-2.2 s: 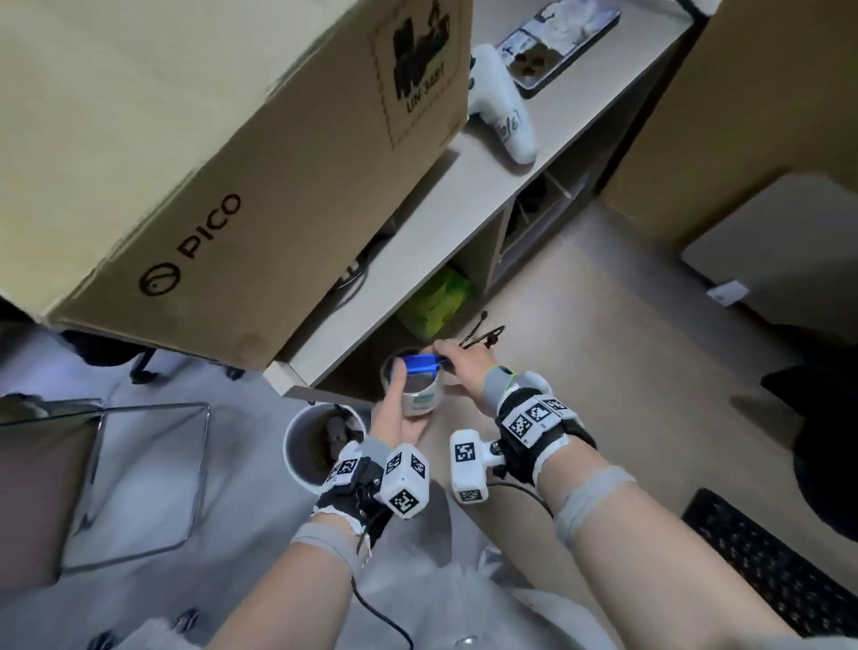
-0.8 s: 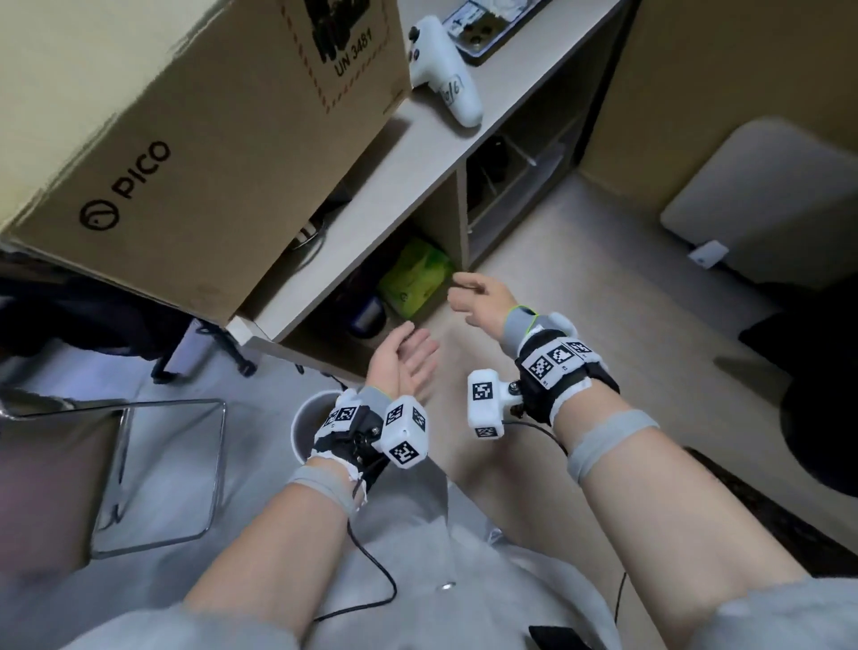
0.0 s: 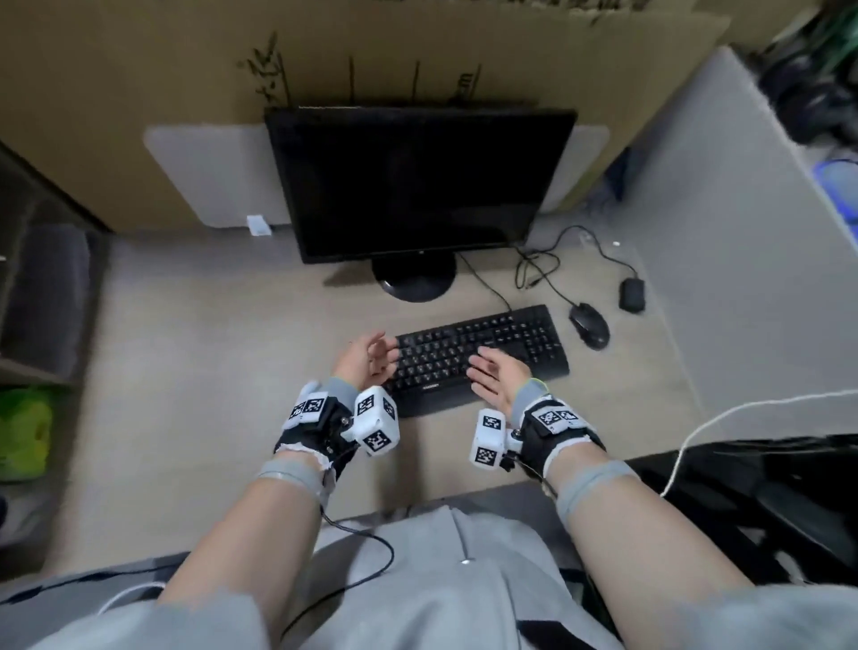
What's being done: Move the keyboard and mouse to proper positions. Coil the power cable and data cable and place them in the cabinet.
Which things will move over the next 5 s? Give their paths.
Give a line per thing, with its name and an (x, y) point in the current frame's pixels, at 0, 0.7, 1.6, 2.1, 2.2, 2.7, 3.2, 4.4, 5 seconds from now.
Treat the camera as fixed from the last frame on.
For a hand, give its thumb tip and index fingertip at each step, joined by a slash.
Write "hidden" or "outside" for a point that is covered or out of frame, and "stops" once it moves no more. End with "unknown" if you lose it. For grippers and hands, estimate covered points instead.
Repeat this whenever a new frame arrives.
black keyboard: (463, 359) (430, 386) (428, 406) (426, 403) (426, 404) (414, 404) (410, 407) (417, 400) (424, 398)
black wired mouse: (590, 326) (632, 306) (609, 328) (609, 328) (609, 328) (609, 328) (609, 328) (605, 390) (600, 394)
left hand: (378, 340)/(390, 343) (501, 325)/(471, 342) (426, 388)/(371, 395) (420, 395)/(369, 405) (417, 392)/(368, 404) (405, 389)/(356, 404) (442, 340)/(405, 345) (543, 341)/(548, 345) (578, 313)/(570, 316)
right hand: (478, 351)/(472, 353) (593, 321)/(594, 323) (521, 366)/(547, 379) (513, 355)/(525, 370) (513, 356)/(526, 370) (504, 357)/(517, 370) (537, 334)/(557, 330) (600, 386)/(617, 402) (654, 314)/(648, 301)

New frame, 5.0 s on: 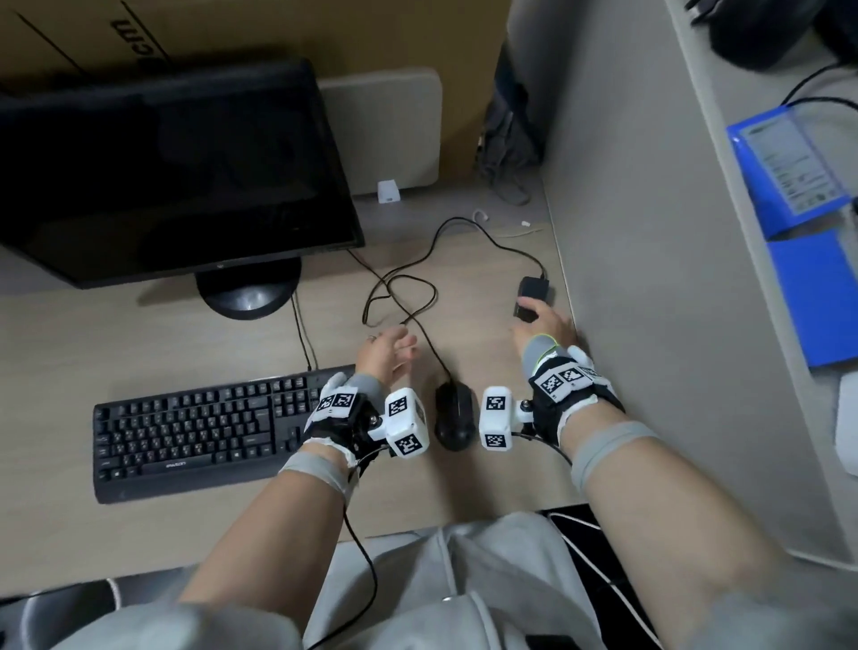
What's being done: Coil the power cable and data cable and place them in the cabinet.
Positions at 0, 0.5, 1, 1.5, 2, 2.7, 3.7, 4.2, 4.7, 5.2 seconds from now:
black power adapter with cable: (532, 298) (539, 300) (375, 315) (292, 367) (237, 361) (222, 360) (211, 319) (223, 360) (181, 356) (196, 323)
left hand: (402, 332)/(402, 332) (392, 314)/(389, 316) (327, 301)/(337, 303) (263, 308)/(279, 327) (226, 298)/(214, 323) (137, 279)/(112, 308) (60, 208)/(165, 229) (32, 216)/(168, 277) (79, 239)/(215, 310) (12, 228)/(154, 239)
right hand: (516, 325)/(517, 304) (504, 308)/(512, 297) (357, 347)/(371, 292) (307, 365)/(332, 315) (275, 264)/(263, 219) (196, 273)/(178, 283) (197, 301)/(208, 322) (181, 256)/(208, 260) (123, 317)/(153, 321) (180, 324)/(190, 335)

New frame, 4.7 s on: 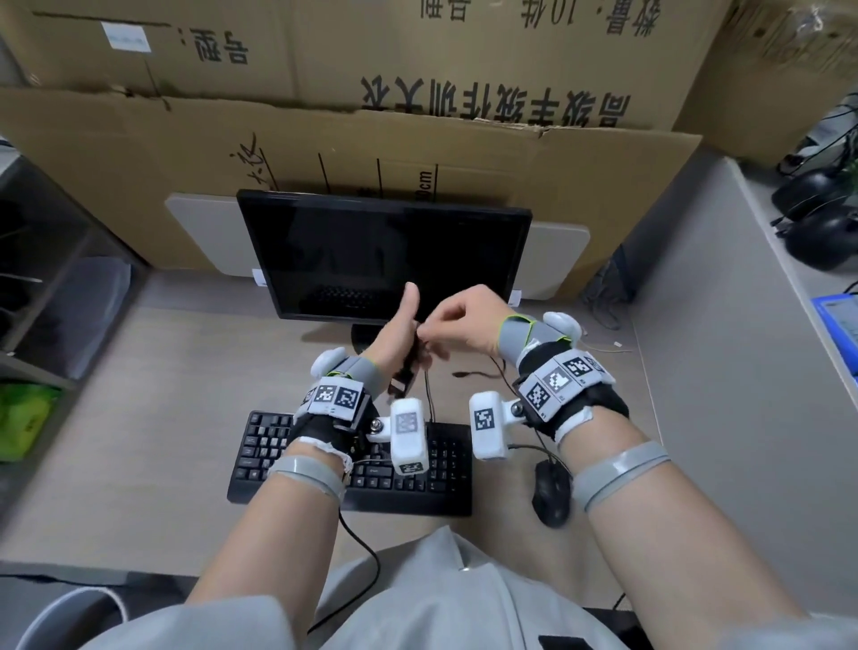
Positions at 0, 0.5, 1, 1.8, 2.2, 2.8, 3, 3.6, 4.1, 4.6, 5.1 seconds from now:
black power adapter with cable: (405, 371) (410, 353) (419, 368) (420, 340) (431, 357) (449, 362) (440, 364) (457, 377) (467, 353) (460, 351) (476, 346)
left hand: (413, 279)/(450, 342) (369, 265)/(414, 290) (405, 273)/(432, 315) (412, 273)/(430, 290) (432, 287)/(447, 291) (429, 277)/(444, 287) (428, 281)/(444, 291) (427, 283)/(435, 296) (438, 287)/(446, 292) (446, 284)/(464, 292) (478, 291)/(486, 306)
right hand: (421, 330)/(430, 337) (425, 346)/(428, 356) (443, 302)/(436, 308) (432, 310)/(430, 305) (438, 316)/(430, 313) (425, 309)/(420, 318) (417, 319)/(429, 327) (432, 309)/(434, 336) (456, 283)/(460, 309) (444, 286)/(446, 331) (523, 337)/(519, 345)

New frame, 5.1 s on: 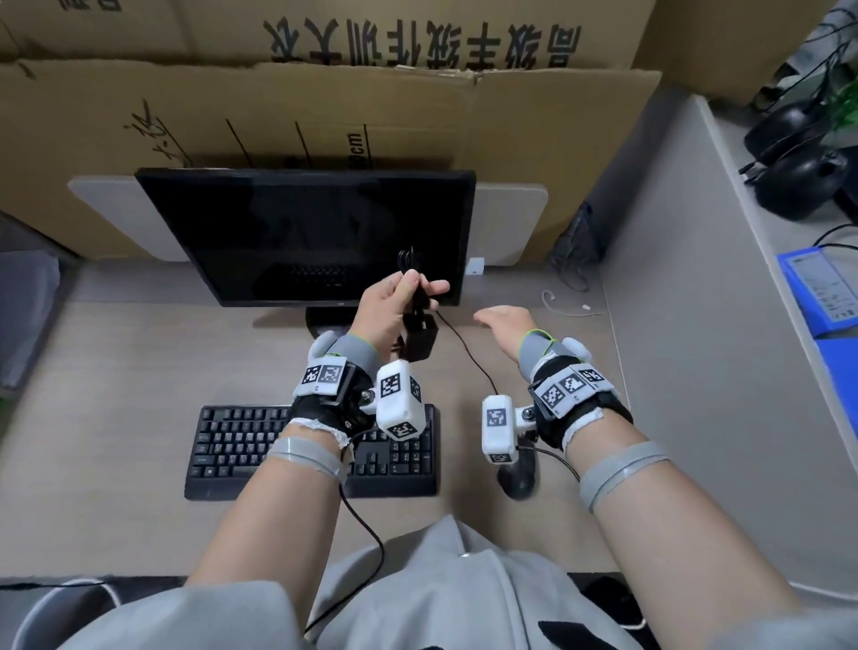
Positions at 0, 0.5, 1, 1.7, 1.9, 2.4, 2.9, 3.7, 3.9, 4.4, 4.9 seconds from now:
black power adapter with cable: (418, 332) (488, 325) (485, 338) (388, 386) (347, 390) (291, 411) (295, 400) (307, 384) (307, 384) (304, 387) (300, 383)
white zip tie: (556, 308) (556, 308) (518, 303) (410, 325) (353, 325) (263, 324) (308, 317) (326, 300) stops
left hand: (417, 273)/(426, 289) (486, 287)/(495, 298) (485, 299)/(496, 308) (413, 330)/(416, 351) (353, 333)/(355, 354) (292, 350)/(288, 369) (300, 343)/(321, 349) (317, 324)/(338, 326) (317, 320)/(337, 325) (320, 322)/(336, 331) (319, 313)/(333, 329)
right hand: (476, 315)/(473, 323) (539, 319)/(546, 315) (522, 315)/(519, 307) (415, 321)/(417, 326) (377, 307)/(360, 317) (289, 364)/(297, 369) (303, 311)/(302, 317) (317, 285)/(319, 292) (316, 285)/(317, 293) (318, 285)/(321, 292) (320, 300)/(327, 305)

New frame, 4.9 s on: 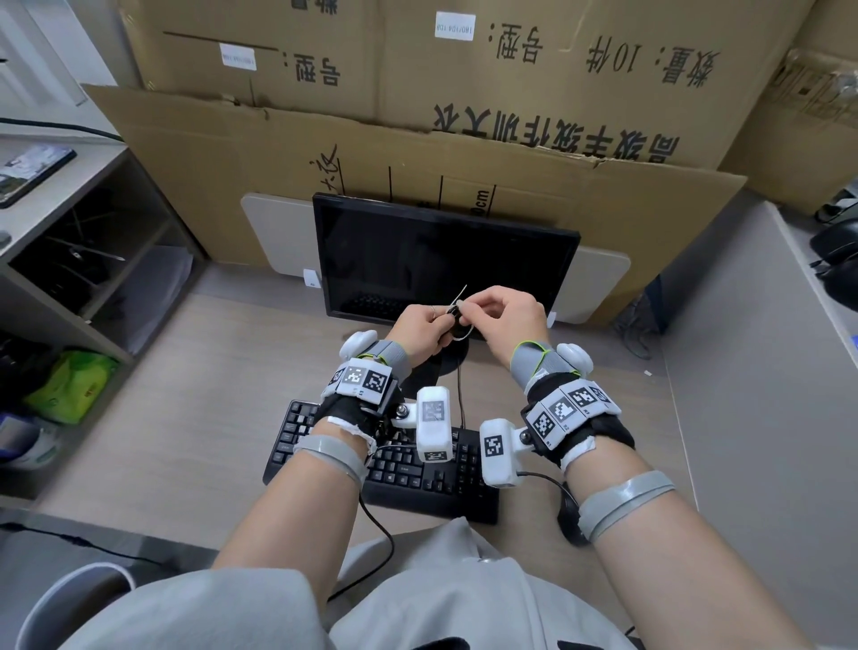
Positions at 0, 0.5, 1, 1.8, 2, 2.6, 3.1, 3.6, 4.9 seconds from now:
black power adapter with cable: (424, 374) (425, 380) (424, 381) (434, 383) (427, 378) (378, 390) (289, 404) (164, 366) (147, 304)
white zip tie: (457, 307) (459, 307) (457, 312) (439, 307) (426, 309) (354, 337) (278, 358) (137, 318) (139, 246)
left hand: (450, 318)/(461, 331) (448, 327)/(452, 342) (452, 323)/(460, 342) (420, 323)/(436, 324) (397, 301)/(424, 313) (328, 336)/(339, 339) (245, 353)/(247, 361) (110, 324)/(99, 335) (116, 272)/(130, 273)
right hand: (464, 303)/(465, 309) (469, 285)/(470, 296) (459, 307)/(461, 310) (453, 288)/(455, 303) (447, 287)/(447, 302) (372, 310)/(376, 332) (306, 323)/(307, 345) (161, 297)/(161, 312) (147, 301)/(152, 302)

